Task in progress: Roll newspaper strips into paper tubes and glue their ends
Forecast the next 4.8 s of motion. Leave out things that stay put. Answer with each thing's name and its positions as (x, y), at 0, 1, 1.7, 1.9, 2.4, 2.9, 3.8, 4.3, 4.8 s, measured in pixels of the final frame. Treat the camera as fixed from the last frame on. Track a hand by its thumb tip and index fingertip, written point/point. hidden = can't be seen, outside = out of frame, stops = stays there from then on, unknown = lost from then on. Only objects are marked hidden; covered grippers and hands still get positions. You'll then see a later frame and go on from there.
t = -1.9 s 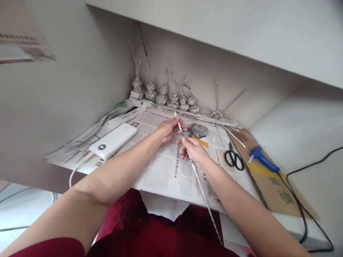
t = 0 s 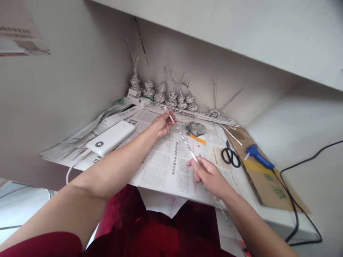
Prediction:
right hand: (194, 160)/(192, 167) (195, 162)/(190, 171) (188, 146)/(187, 155) (191, 157)/(190, 163) (196, 160)/(193, 170) (191, 162)/(189, 171) (187, 153)/(187, 161) (185, 148)/(184, 157) (185, 143)/(184, 152)

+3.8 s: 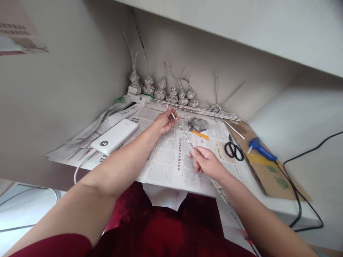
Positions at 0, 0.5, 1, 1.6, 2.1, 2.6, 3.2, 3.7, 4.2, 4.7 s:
rolled newspaper tube: (200, 156) (197, 157) (199, 159) (200, 155) (201, 156) (205, 156) (206, 158) (205, 159) (212, 169) (209, 172)
left hand: (170, 106)/(174, 110) (172, 108)/(177, 110) (176, 109)/(179, 111) (180, 112)/(183, 114) (181, 115)/(185, 117) (186, 118)/(190, 121) (189, 121)/(193, 123) (190, 123)/(194, 123) (202, 136)/(204, 134) (202, 135)/(200, 133)
right hand: (193, 149)/(192, 157) (190, 144)/(189, 153) (191, 139)/(189, 148) (191, 134)/(189, 144) (191, 131)/(189, 141) (194, 131)/(191, 139) (194, 132)/(193, 140) (197, 130)/(193, 134) (200, 129)/(199, 130) (201, 127)/(204, 133)

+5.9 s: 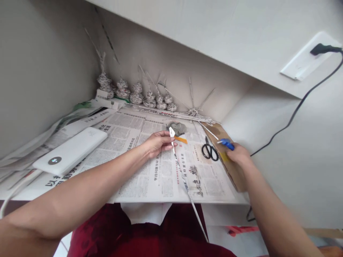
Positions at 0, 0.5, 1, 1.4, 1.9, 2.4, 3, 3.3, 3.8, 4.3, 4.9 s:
rolled newspaper tube: (185, 185) (182, 179) (182, 180) (182, 178) (182, 178) (182, 177) (183, 179) (184, 180) (183, 177) (180, 170) (185, 168)
blue hot glue gun: (228, 145) (187, 141) (184, 144) (186, 144) (188, 144) (191, 145) (240, 156) (235, 150) (232, 147) (228, 142) (228, 142)
left hand: (175, 140)/(173, 136) (178, 140)/(175, 134) (177, 138)/(173, 133) (177, 139)/(174, 133) (177, 138)/(173, 132) (176, 138)/(173, 132) (176, 138)/(173, 132) (176, 138)/(173, 132) (174, 136)/(171, 130) (168, 131)/(168, 128) (169, 132)/(170, 129)
right hand: (226, 150)/(229, 146) (195, 150)/(193, 152) (190, 153)/(188, 145) (189, 153)/(189, 149) (190, 153)/(191, 150) (192, 153)/(193, 148) (237, 159)/(241, 155) (234, 155)/(238, 148) (206, 140)/(207, 140) (168, 139)/(170, 144) (173, 137)/(170, 144)

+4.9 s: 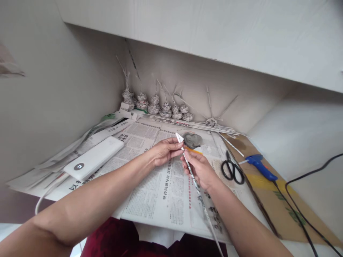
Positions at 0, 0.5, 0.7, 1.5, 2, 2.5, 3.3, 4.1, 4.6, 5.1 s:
rolled newspaper tube: (198, 191) (196, 190) (197, 190) (200, 187) (201, 187) (201, 187) (200, 189) (197, 189) (197, 187) (195, 181)
left hand: (182, 145)/(182, 142) (182, 144)/(182, 142) (182, 144)/(182, 142) (181, 144)/(181, 141) (181, 144)/(181, 141) (181, 143)/(180, 141) (178, 141)/(179, 140) (176, 137)/(178, 137) (172, 132)/(174, 133) (168, 127)/(167, 132)
right hand: (185, 152)/(182, 159) (183, 155)/(182, 161) (184, 155)/(182, 162) (185, 152)/(183, 162) (186, 151)/(186, 162) (185, 153)/(183, 163) (185, 154)/(184, 163) (185, 154)/(181, 163) (182, 155)/(179, 163) (181, 157)/(176, 166)

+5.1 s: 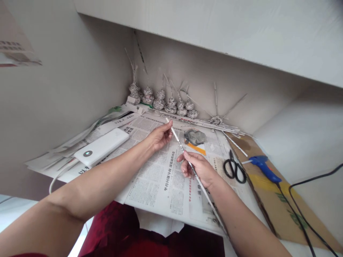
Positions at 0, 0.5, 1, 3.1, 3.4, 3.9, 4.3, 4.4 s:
left hand: (172, 122)/(171, 127) (170, 120)/(171, 125) (169, 119)/(169, 124) (180, 139)/(179, 142) stops
right hand: (184, 152)/(179, 161) (184, 151)/(179, 161) (184, 151)/(178, 161) (205, 126)/(200, 127) (203, 126)/(200, 129) (199, 124)/(197, 129) unknown

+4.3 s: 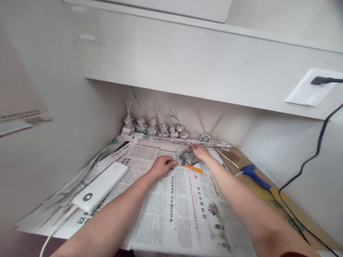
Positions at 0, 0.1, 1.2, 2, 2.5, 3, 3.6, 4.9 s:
newspaper strip: hidden hidden hidden hidden hidden (179, 188) (148, 228) (178, 245)
left hand: (177, 162)/(176, 166) (177, 162)/(176, 166) (179, 171)/(181, 165) (114, 141)/(111, 145) unknown

